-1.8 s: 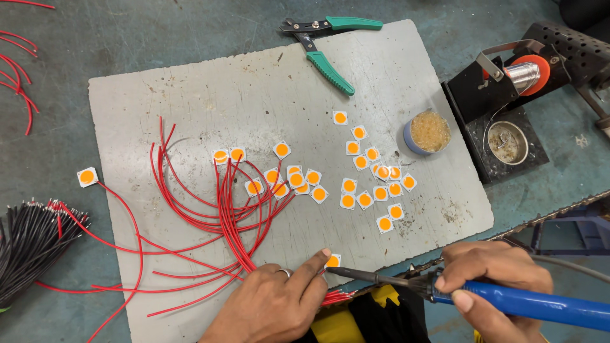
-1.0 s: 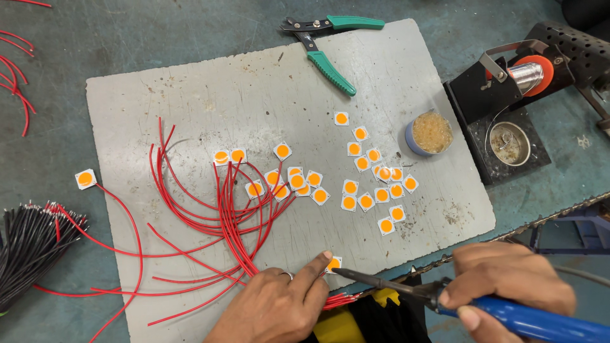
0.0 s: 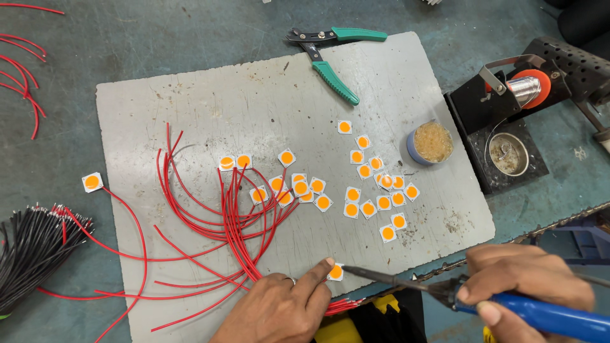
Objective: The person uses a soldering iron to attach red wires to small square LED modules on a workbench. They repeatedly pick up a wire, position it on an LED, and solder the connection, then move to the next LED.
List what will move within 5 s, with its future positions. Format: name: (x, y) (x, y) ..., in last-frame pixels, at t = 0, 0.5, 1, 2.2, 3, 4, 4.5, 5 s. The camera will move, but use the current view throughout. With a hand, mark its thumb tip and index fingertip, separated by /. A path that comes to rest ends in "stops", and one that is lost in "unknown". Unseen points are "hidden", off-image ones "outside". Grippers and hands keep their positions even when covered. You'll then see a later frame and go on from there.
blue soldering iron: (481, 299) (466, 309) (494, 293) (546, 231) (375, 222) (351, 227) (463, 232) (462, 269)
bunch of red wires: (247, 266) (248, 265) (244, 263) (169, 227) (174, 257) (227, 251) (233, 256) (237, 257)
square LED module: (335, 272) (337, 271) (335, 273) (250, 221) (279, 185) stops
square LED module: (323, 203) (323, 203) (323, 203) (323, 203) (323, 203) (317, 247) stops
left hand: (309, 302)/(303, 294) (313, 301)/(307, 292) (309, 297)/(305, 289) (238, 239)/(229, 235) (269, 251)/(266, 236) (307, 285)/(299, 262) (300, 285)/(294, 276) (302, 282)/(296, 274)
right hand: (482, 308)/(473, 294) (450, 320)/(445, 308) (508, 299)/(499, 283) (568, 231)/(544, 214) (351, 247)/(360, 234) (330, 254)/(339, 238) (469, 256)/(472, 222) (464, 278)/(458, 260)

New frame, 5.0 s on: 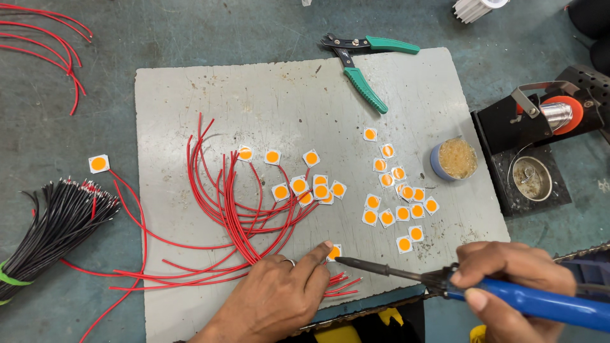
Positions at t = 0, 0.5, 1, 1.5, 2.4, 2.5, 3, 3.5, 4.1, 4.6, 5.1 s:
blue soldering iron: (477, 289) (466, 290) (473, 289) (392, 190) (373, 224) (375, 223) (365, 217) (352, 213) (370, 243) (463, 262) (468, 296)
bunch of red wires: (248, 252) (249, 251) (249, 253) (246, 245) (215, 228) (220, 237) (224, 235) (223, 241) (238, 252) (246, 257) (249, 257)
square LED module: (334, 252) (335, 252) (335, 253) (333, 249) (327, 230) (326, 228) (321, 214) stops
square LED module: (338, 190) (338, 190) (338, 190) (338, 190) (338, 190) (338, 190) (338, 190) (329, 226) (338, 250) stops
left hand: (310, 285)/(305, 277) (311, 283)/(308, 275) (310, 284)/(307, 275) (308, 274)/(302, 266) (297, 253)/(300, 236) (309, 262)/(310, 244) (302, 270)/(300, 259) (305, 283)/(300, 263) (310, 296)/(305, 280) (312, 286)/(309, 276) (315, 283)/(317, 264)
right hand: (478, 299)/(472, 279) (449, 298)/(447, 283) (459, 300)/(456, 286) (378, 211)/(370, 187) (349, 245)/(363, 227) (347, 245)/(363, 224) (342, 245)/(350, 223) (333, 237)/(345, 216) (344, 261)/(360, 245) (504, 294)/(475, 246) (478, 302)/(469, 282)

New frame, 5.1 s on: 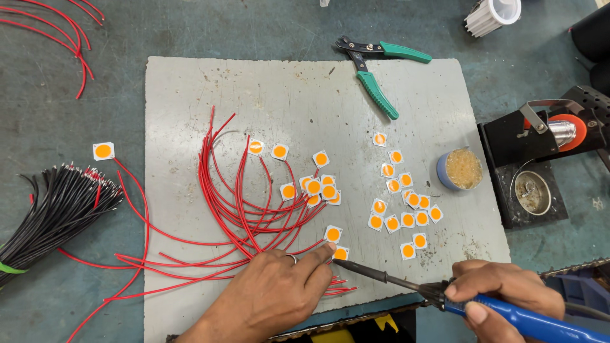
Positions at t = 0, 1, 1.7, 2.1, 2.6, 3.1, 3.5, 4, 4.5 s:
blue soldering iron: (462, 305) (461, 304) (397, 227) (378, 229) (378, 238) (382, 244) (410, 246) (498, 306) (461, 305)
bunch of red wires: (246, 255) (248, 254) (223, 235) (225, 236) (230, 246) (245, 258) (248, 258) (244, 256) (243, 255)
square LED module: (340, 254) (342, 253) (317, 199) (317, 196) stops
square LED module: (376, 222) (376, 222) (367, 230) (353, 244) (348, 249) (342, 256) (340, 254) (336, 253) (335, 253)
left hand: (311, 284)/(314, 266) (314, 282)/(313, 271) (301, 250)/(301, 229) (312, 254)/(317, 232) (309, 281)/(308, 270) (312, 293)/(305, 282) (316, 291)/(308, 281) (312, 287)/(309, 272) (309, 286)/(310, 268)
right hand: (471, 311)/(464, 291) (471, 306)/(461, 292) (378, 238)/(382, 224) (347, 252)/(368, 229) (349, 260)/(369, 242) (355, 264)/(375, 248) (389, 262)/(405, 238) (524, 303)/(511, 291) (447, 308)/(445, 294)

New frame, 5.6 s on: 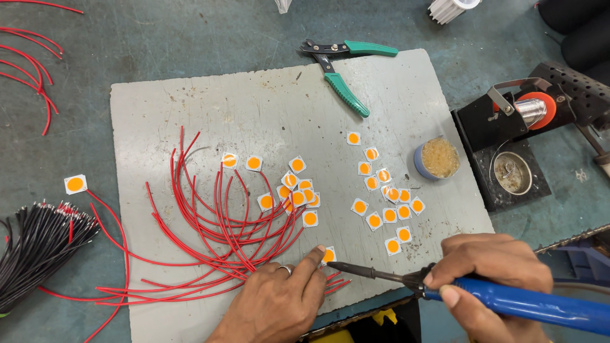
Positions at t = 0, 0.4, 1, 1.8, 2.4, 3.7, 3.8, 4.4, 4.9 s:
blue soldering iron: (457, 290) (449, 290) (454, 247) (373, 226) (362, 239) (473, 290) (468, 287) (463, 293) (464, 292)
bunch of red wires: (236, 269) (236, 269) (231, 271) (218, 257) (228, 270) (241, 273) stops
square LED module: (328, 255) (328, 256) (326, 259) (320, 223) stops
square LED module: (359, 207) (359, 207) (359, 207) (339, 236) (329, 247) (334, 258) stops
left hand: (311, 288)/(304, 278) (314, 286)/(306, 274) (308, 290)/(302, 279) (309, 269)/(311, 248) (312, 306)/(315, 285) (314, 295)/(303, 291) (315, 293)/(306, 287) stops
right hand: (446, 294)/(441, 277) (436, 296)/(432, 282) (465, 261)/(455, 234) (354, 245)/(363, 227) (351, 258)/(352, 243) (479, 294)/(467, 283) (475, 292)/(461, 275) (468, 303)/(459, 284) (467, 304)/(459, 286)

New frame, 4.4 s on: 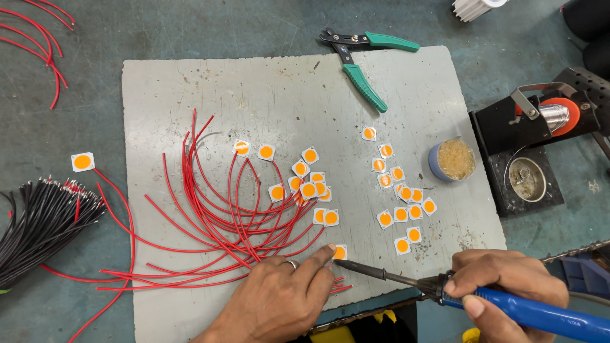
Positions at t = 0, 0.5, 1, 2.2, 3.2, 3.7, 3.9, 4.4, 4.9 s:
blue soldering iron: (467, 296) (468, 296) (478, 301) (476, 303) (480, 296) (474, 296) (490, 293) (439, 226) (401, 227)
bunch of red wires: (246, 263) (246, 262) (248, 261) (249, 260) (250, 260) (250, 260) (250, 260) (244, 258) (223, 250)
square LED module: (339, 252) (339, 252) (340, 251) (341, 251) (341, 251) (342, 251) (341, 251) (337, 254) (326, 204)
square LED module: (385, 218) (385, 218) (385, 218) (385, 218) (385, 218) (385, 218) (385, 218) (385, 218) (368, 238)
left hand: (319, 285)/(310, 280) (320, 286)/(309, 280) (322, 285)/(312, 277) (319, 287)/(315, 272) (320, 284)/(313, 273) (321, 282)/(314, 273) (319, 281)/(311, 275) (310, 281)/(303, 274) (313, 261)/(310, 246)
right hand: (472, 307)/(463, 288) (470, 308)/(463, 289) (475, 303)/(467, 286) (470, 305)/(466, 294) (476, 299)/(468, 283) (472, 300)/(465, 288) (491, 294)/(483, 278) (412, 232)/(418, 221) (375, 247)/(390, 232)

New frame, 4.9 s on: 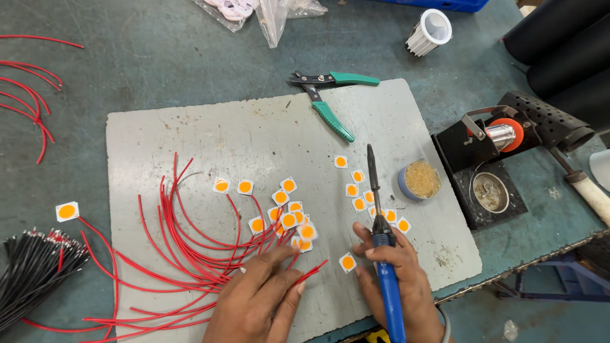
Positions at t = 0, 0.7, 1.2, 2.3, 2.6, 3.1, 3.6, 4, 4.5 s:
blue soldering iron: (383, 248) (359, 258) (355, 261) (476, 329) (449, 323) (449, 321) (455, 319) (446, 322) (467, 319)
bunch of red wires: (210, 286) (214, 297) (215, 298) (226, 300) (230, 300) stops
square LED module: (348, 262) (328, 271) (325, 272) stops
left hand: (300, 289)/(296, 274) (298, 310)/(298, 300) (296, 318)/(294, 308) (306, 316)/(294, 315) (314, 315)/(296, 311) (315, 314)/(300, 311) (317, 314)/(299, 311) (318, 316)/(304, 305) (308, 311)/(299, 306)
right hand: (361, 269)/(372, 253) (334, 281)/(347, 263) (331, 283)/(345, 267) (488, 331)/(469, 315) (448, 322)/(441, 309) (449, 320)/(441, 309) (453, 320)/(446, 308) (442, 322)/(438, 312) (470, 315)/(460, 304)

